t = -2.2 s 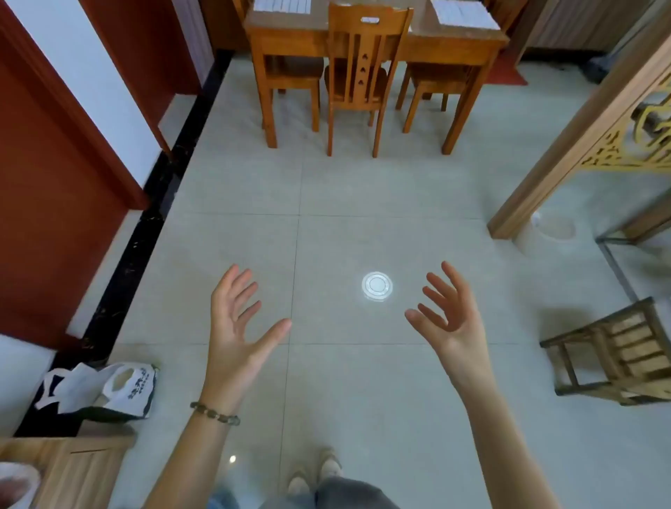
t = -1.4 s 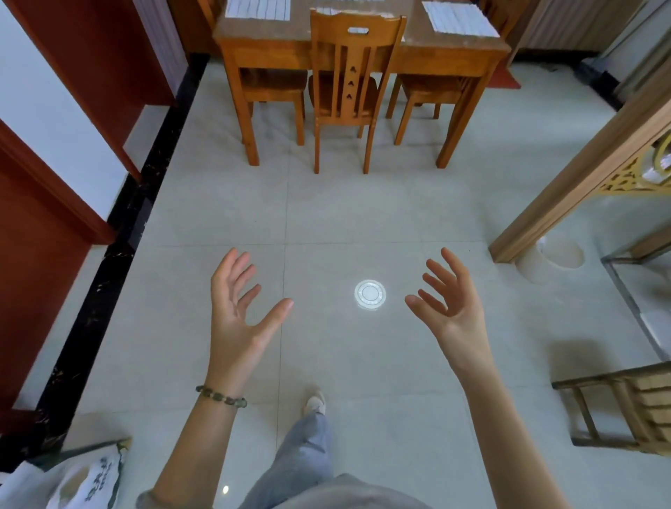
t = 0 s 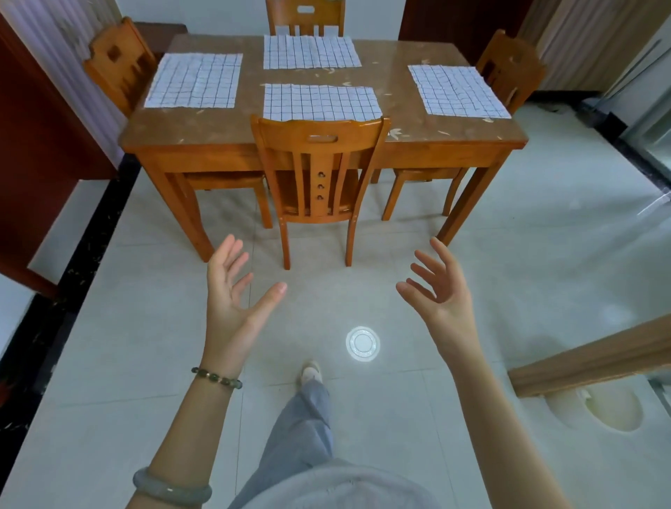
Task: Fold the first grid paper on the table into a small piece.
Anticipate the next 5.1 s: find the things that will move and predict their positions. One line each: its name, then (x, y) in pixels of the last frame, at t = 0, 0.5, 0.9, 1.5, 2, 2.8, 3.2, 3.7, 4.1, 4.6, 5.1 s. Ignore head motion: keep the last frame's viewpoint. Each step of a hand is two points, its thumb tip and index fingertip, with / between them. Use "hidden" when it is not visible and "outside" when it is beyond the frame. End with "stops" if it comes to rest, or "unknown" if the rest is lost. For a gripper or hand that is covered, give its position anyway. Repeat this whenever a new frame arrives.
white grid paper: (321, 103) (321, 103) (321, 103) (321, 103) (321, 103) (321, 103) (322, 110) (322, 115) (319, 106) (317, 108) (323, 84)
left hand: (285, 284)/(238, 234) (300, 136)/(267, 103) (307, 87)/(275, 68) (311, 58)/(282, 37) (300, 44)/(277, 31) (283, 91)/(272, 85) (276, 106)/(263, 108) (274, 115)/(263, 120) (268, 96)/(266, 97) (265, 89)/(262, 92) (297, 57)/(297, 59)
right hand: (397, 283)/(429, 239) (379, 143)/(406, 115) (377, 102)/(397, 79) (377, 56)/(388, 36) (360, 48)/(370, 31) (363, 79)/(365, 74) (377, 102)/(379, 103) (376, 112)/(377, 111) (359, 105)/(362, 101) (318, 122)/(317, 111) (321, 84)/(319, 89)

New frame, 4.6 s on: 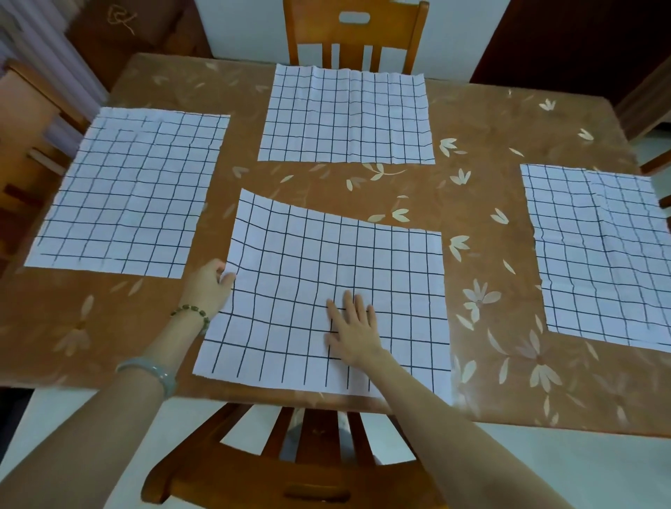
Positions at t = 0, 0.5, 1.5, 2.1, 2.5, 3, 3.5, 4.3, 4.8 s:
white grid paper: (330, 302) (345, 301) (387, 310) (386, 310) (387, 311) (385, 308) (376, 304) (370, 327) (367, 323)
left hand: (231, 272)/(226, 273) (294, 248)/(292, 254) (353, 310)/(347, 281) (348, 315)/(335, 296) (357, 335)/(350, 297) (347, 362)/(346, 320) (354, 358)/(343, 330) (338, 334)/(350, 297) (346, 323)/(344, 293)
right hand: (328, 331)/(331, 296) (341, 287)/(337, 285) (429, 304)/(443, 303) (420, 307)/(426, 288) (396, 321)/(404, 293) (391, 358)/(399, 318) (389, 340)/(395, 317) (413, 328)/(412, 335) (396, 321)/(405, 292)

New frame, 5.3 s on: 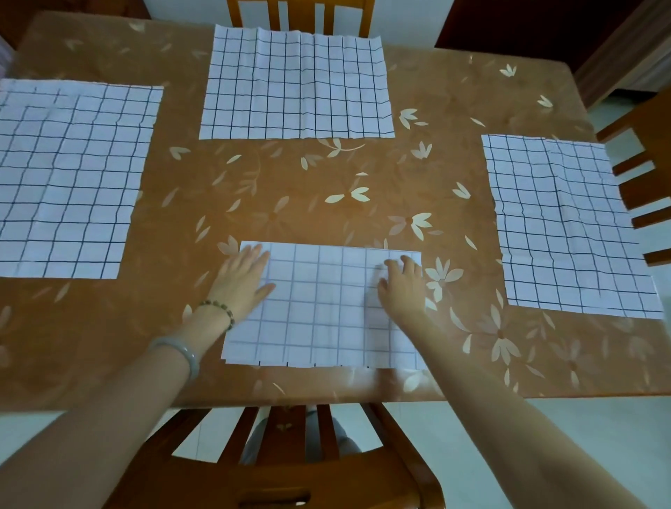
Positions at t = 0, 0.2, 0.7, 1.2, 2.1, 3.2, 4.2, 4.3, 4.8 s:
white grid paper: (326, 303) (327, 303) (328, 303) (329, 309) (318, 318) (338, 319) stops
left hand: (275, 281)/(266, 248) (263, 258)/(257, 225) (261, 249)/(248, 252) (245, 278)/(250, 280) (287, 277)/(289, 260) (315, 333)/(306, 269) (317, 321)/(307, 260) (318, 321)/(307, 260) (297, 308)/(285, 289)
right hand: (387, 280)/(391, 264) (369, 283)/(369, 262) (338, 308)/(336, 281) (334, 316)/(337, 280) (304, 327)/(302, 298) (374, 298)/(382, 290) (354, 291)/(362, 273) (364, 292)/(373, 274) (358, 327)/(358, 312)

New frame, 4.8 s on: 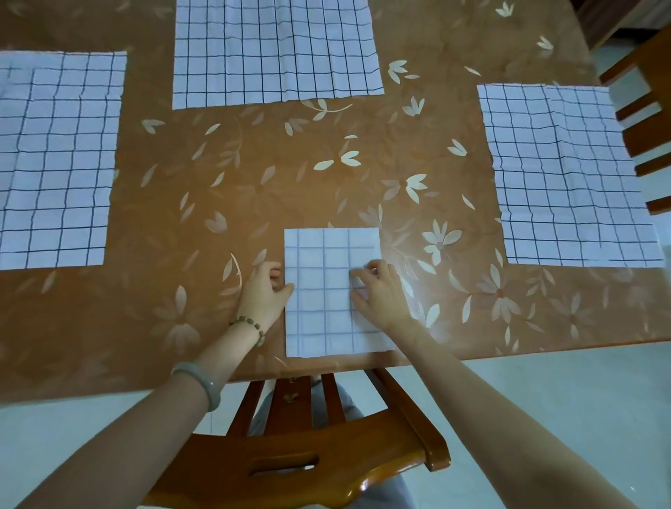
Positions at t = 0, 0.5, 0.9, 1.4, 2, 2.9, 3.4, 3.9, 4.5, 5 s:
white grid paper: (335, 290) (334, 284) (322, 282) (311, 283) (308, 306) (296, 318) (301, 316) (304, 321) (381, 287) (465, 271)
left hand: (293, 282)/(279, 263) (303, 283)/(308, 271) (288, 281)/(293, 269) (274, 278)/(278, 268) (253, 263)/(262, 280) (282, 353)/(278, 283) (284, 351)/(281, 286) (263, 300)/(258, 290) (343, 293)/(346, 285) (429, 246)/(419, 228)
right hand: (356, 297)/(355, 281) (360, 289)/(367, 261) (356, 284)/(358, 270) (354, 283)/(349, 266) (359, 297)/(360, 304) (311, 314)/(314, 282) (344, 310)/(350, 280) (347, 292)/(345, 292) (424, 273)/(425, 266) (488, 295)/(503, 296)

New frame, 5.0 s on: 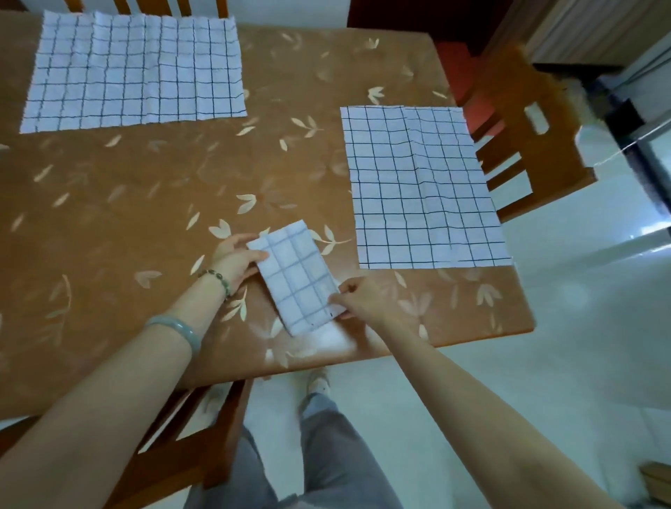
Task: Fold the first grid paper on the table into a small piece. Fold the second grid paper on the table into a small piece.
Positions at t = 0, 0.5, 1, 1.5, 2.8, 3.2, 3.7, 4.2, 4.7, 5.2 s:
left hand: (268, 255)/(261, 238) (280, 256)/(265, 233) (302, 281)/(283, 245) (299, 289)/(287, 251) (630, 277)/(564, 194) outside/(641, 192) outside/(644, 94) (658, 66)/(605, 33) (650, 23)/(604, 12) (600, 79)/(564, 93)
right hand: (332, 300)/(341, 300) (323, 297)/(339, 299) (321, 297)/(318, 268) (317, 297)/(313, 266) (635, 266)/(662, 209) outside outside (648, 54)/(637, 16) (626, 8)/outside (555, 44)/(531, 19)

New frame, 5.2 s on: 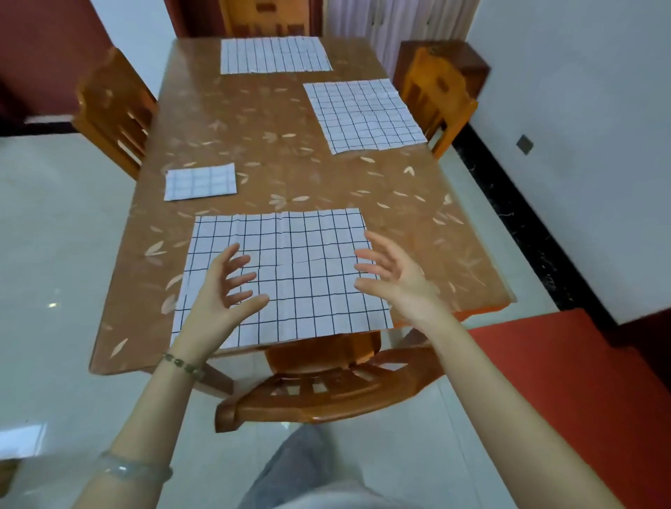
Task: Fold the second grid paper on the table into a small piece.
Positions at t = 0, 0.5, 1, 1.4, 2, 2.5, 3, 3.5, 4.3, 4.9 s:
white grid paper: (281, 273) (281, 273) (281, 269) (283, 271) (280, 274) (278, 274) (276, 264) (322, 256) (326, 271) (328, 271)
left hand: (269, 296)/(242, 242) (231, 282)/(224, 261) (199, 280)/(182, 277) (201, 274)/(187, 275) (196, 273)/(187, 289) (188, 260)/(180, 271) (201, 229)/(193, 239) (318, 230)/(316, 227) (299, 283)/(289, 262) (301, 280)/(291, 263)
right hand: (354, 281)/(364, 233) (328, 258)/(324, 238) (359, 262)/(361, 248) (366, 266)/(359, 261) (346, 261)/(348, 247) (280, 292)/(278, 265) (277, 294)/(277, 265) (344, 242)/(339, 246) (363, 261)/(373, 260) (353, 270)/(355, 253)

